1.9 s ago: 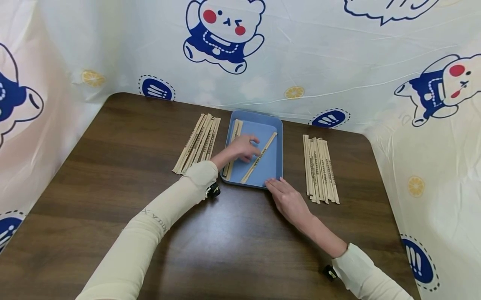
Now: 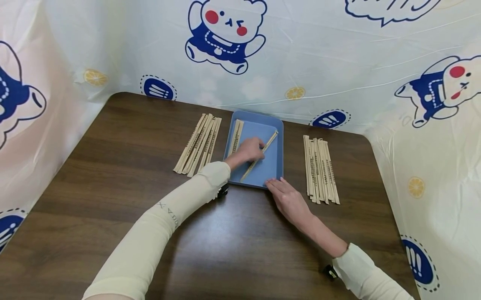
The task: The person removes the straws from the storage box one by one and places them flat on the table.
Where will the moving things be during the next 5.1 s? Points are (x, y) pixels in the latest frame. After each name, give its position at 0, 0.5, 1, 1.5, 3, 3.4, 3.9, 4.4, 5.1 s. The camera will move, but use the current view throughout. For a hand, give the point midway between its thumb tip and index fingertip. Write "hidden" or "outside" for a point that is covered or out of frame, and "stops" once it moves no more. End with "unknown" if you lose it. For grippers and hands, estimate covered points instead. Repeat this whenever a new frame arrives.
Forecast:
paper-wrapped straw: (259, 156) (258, 151) (243, 141) (224, 136) (204, 147) (202, 149) hidden hidden hidden
left hand: (257, 151) (256, 144) (240, 132) (219, 129) (203, 136) (202, 136) (225, 133) (238, 137) (239, 143)

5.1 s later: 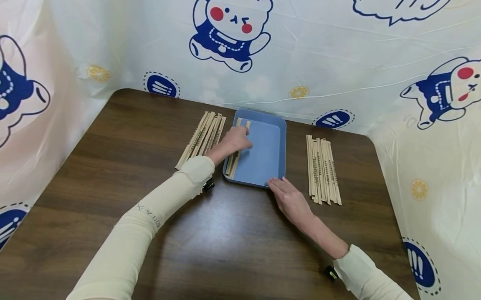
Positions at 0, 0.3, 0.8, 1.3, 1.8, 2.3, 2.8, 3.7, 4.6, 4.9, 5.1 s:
paper-wrapped straw: (241, 149) (243, 150) (243, 150) (246, 150) (249, 150) (249, 145) (238, 140) (204, 138) (203, 145) hidden hidden
left hand: (242, 141) (241, 141) (241, 146) (242, 144) (246, 142) (246, 137) (236, 130) (202, 130) (206, 129) (225, 128) (234, 129)

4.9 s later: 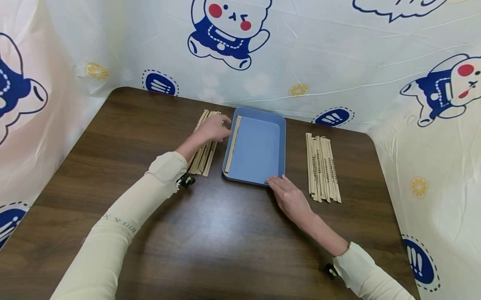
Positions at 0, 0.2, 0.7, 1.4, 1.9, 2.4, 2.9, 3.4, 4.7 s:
paper-wrapped straw: (233, 145) (233, 145) (233, 145) (237, 146) (242, 147) (244, 147) (246, 148) (247, 149) (235, 137)
left hand: (224, 127) (233, 128) (243, 136) (244, 135) (244, 132) (243, 131) (243, 141) (244, 142) (233, 129)

